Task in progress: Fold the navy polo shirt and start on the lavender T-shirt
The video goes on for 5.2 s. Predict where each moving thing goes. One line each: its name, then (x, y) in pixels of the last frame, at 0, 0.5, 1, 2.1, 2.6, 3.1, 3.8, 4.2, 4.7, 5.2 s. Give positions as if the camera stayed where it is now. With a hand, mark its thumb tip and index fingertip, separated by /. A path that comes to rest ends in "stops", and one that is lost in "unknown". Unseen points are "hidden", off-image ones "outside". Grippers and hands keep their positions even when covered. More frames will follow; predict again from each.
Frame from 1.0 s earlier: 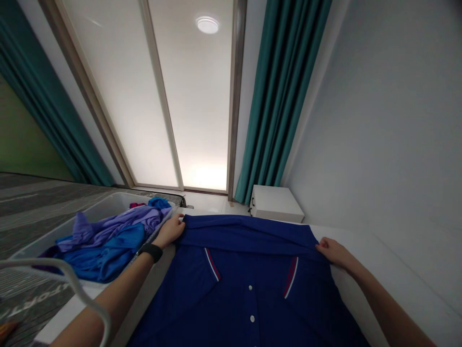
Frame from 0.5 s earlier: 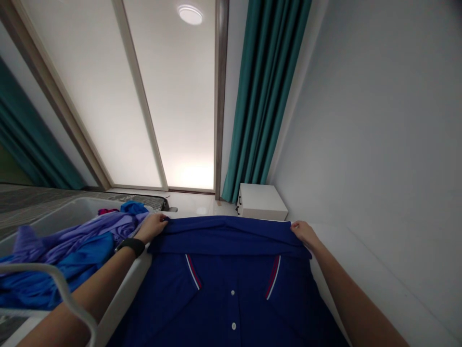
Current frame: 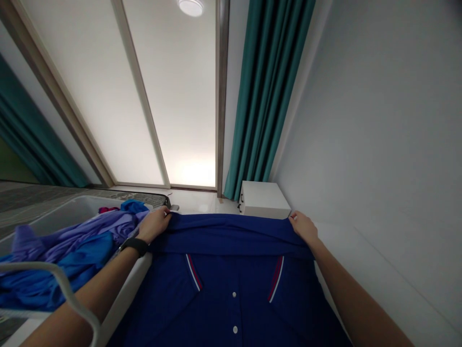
navy polo shirt: (234, 282) (234, 271) (235, 269) (234, 263) (235, 277) (234, 277) (234, 283) (234, 282) (234, 281) (234, 268)
left hand: (170, 214)/(169, 215) (174, 193)/(172, 192) unknown
right hand: (290, 219)/(291, 220) (295, 198)/(295, 197) (295, 195)/(300, 194) (301, 196)/(306, 197) (285, 217)/(283, 216) (293, 215)/(291, 213) (298, 231)/(302, 235) (299, 230)/(308, 240) (298, 226)/(297, 230) (294, 202)/(295, 201)

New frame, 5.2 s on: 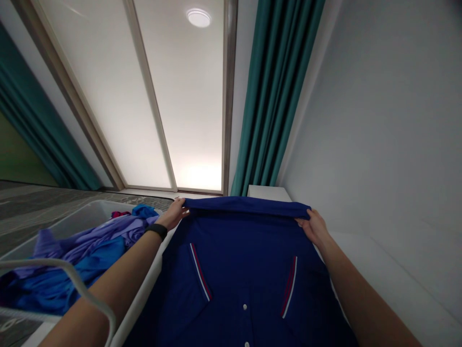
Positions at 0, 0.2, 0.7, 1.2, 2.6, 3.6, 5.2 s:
navy polo shirt: (244, 277) (244, 279) (246, 283) (244, 283) (244, 304) (244, 318) (243, 309)
left hand: (187, 198)/(185, 201) (191, 193)/(189, 195) (190, 211)/(185, 216) (179, 209)/(177, 213) (165, 227)/(168, 225) (165, 270)/(170, 267) (175, 239)/(180, 236)
right hand: (305, 208)/(306, 207) (305, 212)/(307, 211) (303, 223)/(300, 217) (310, 220)/(306, 216) (332, 241)/(325, 238) (318, 280)/(309, 276) (315, 253)/(308, 250)

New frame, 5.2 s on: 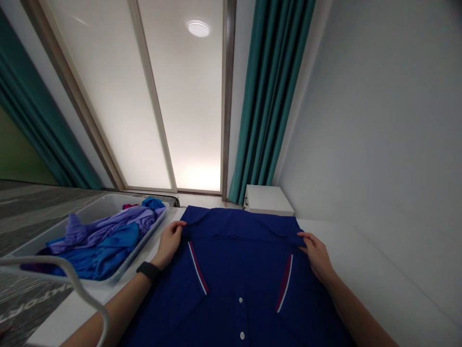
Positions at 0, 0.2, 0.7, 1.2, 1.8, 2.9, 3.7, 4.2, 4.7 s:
navy polo shirt: (240, 281) (240, 282) (240, 270) (239, 281) (239, 281) (237, 260) (239, 261) stops
left hand: (182, 225)/(186, 224) (181, 211)/(183, 209) (179, 189)/(181, 187) (178, 222)/(177, 219) (177, 223)/(176, 223) (173, 228)/(179, 226) (191, 200)/(195, 202) (192, 203)/(192, 203) (192, 206)/(192, 206)
right hand: (302, 236)/(297, 235) (304, 218)/(301, 216) (309, 198)/(306, 195) (304, 232)/(303, 230) (306, 238)/(306, 240) (189, 222)/(187, 224) (188, 220)/(186, 222) (183, 231)/(178, 233) (187, 232)/(182, 233)

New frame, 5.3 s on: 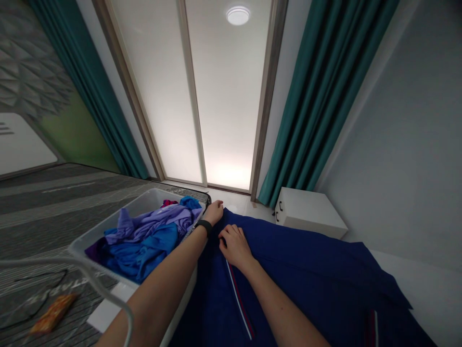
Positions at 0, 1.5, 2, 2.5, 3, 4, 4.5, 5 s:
navy polo shirt: (288, 292) (291, 294) (291, 291) (288, 282) (288, 283) (290, 305) (291, 310) (283, 300)
left hand: (221, 206)/(224, 203) (211, 235)/(212, 238) (210, 237)/(213, 240) (210, 238)/(213, 240) (205, 236)/(211, 234) (231, 247)/(235, 236) (312, 283)/(318, 269) (334, 290)/(341, 278)
right hand: (222, 240)/(219, 240) (226, 237)/(222, 240) (231, 209)/(228, 208) (223, 211)/(224, 209) (227, 206)/(226, 205) (262, 261)/(254, 245) (329, 271)/(315, 257) (380, 265)/(385, 276)

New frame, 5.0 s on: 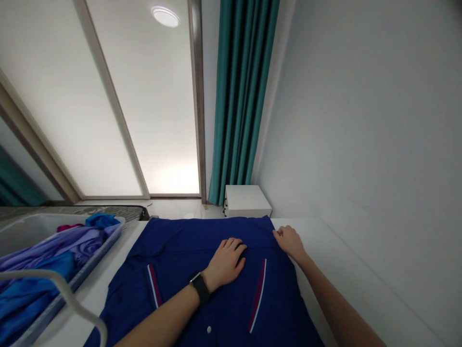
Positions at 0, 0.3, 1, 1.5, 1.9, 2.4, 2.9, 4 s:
left hand: (244, 259)/(249, 248) (245, 261)/(250, 252) (220, 250)/(223, 249) (157, 256)/(159, 254) (150, 255)/(150, 260) (154, 220)/(156, 216) (156, 215)/(155, 219) (178, 229)/(179, 218)
right hand: (276, 229)/(279, 236) (277, 216)/(275, 218) (278, 233)/(278, 229) (209, 251)/(206, 253) (199, 249)/(198, 252) (206, 241)/(202, 234) (203, 249)/(201, 235) (206, 246)/(206, 233)

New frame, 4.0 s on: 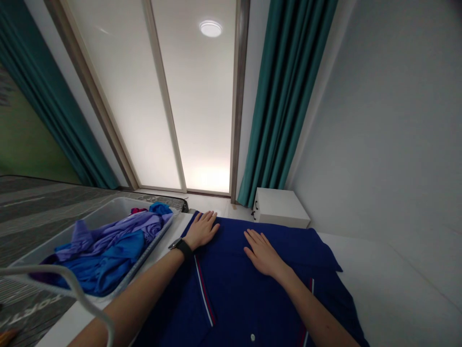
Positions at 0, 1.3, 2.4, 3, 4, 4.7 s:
left hand: (219, 225)/(218, 215) (285, 254)/(280, 253) (284, 263)/(289, 245) (203, 226)/(205, 219) (181, 230)/(186, 224) (211, 231)/(215, 220)
right hand: (245, 248)/(244, 234) (324, 250)/(323, 242) (313, 225)/(312, 221) (290, 240)/(290, 229) (290, 239)/(291, 229) (275, 238)/(275, 226)

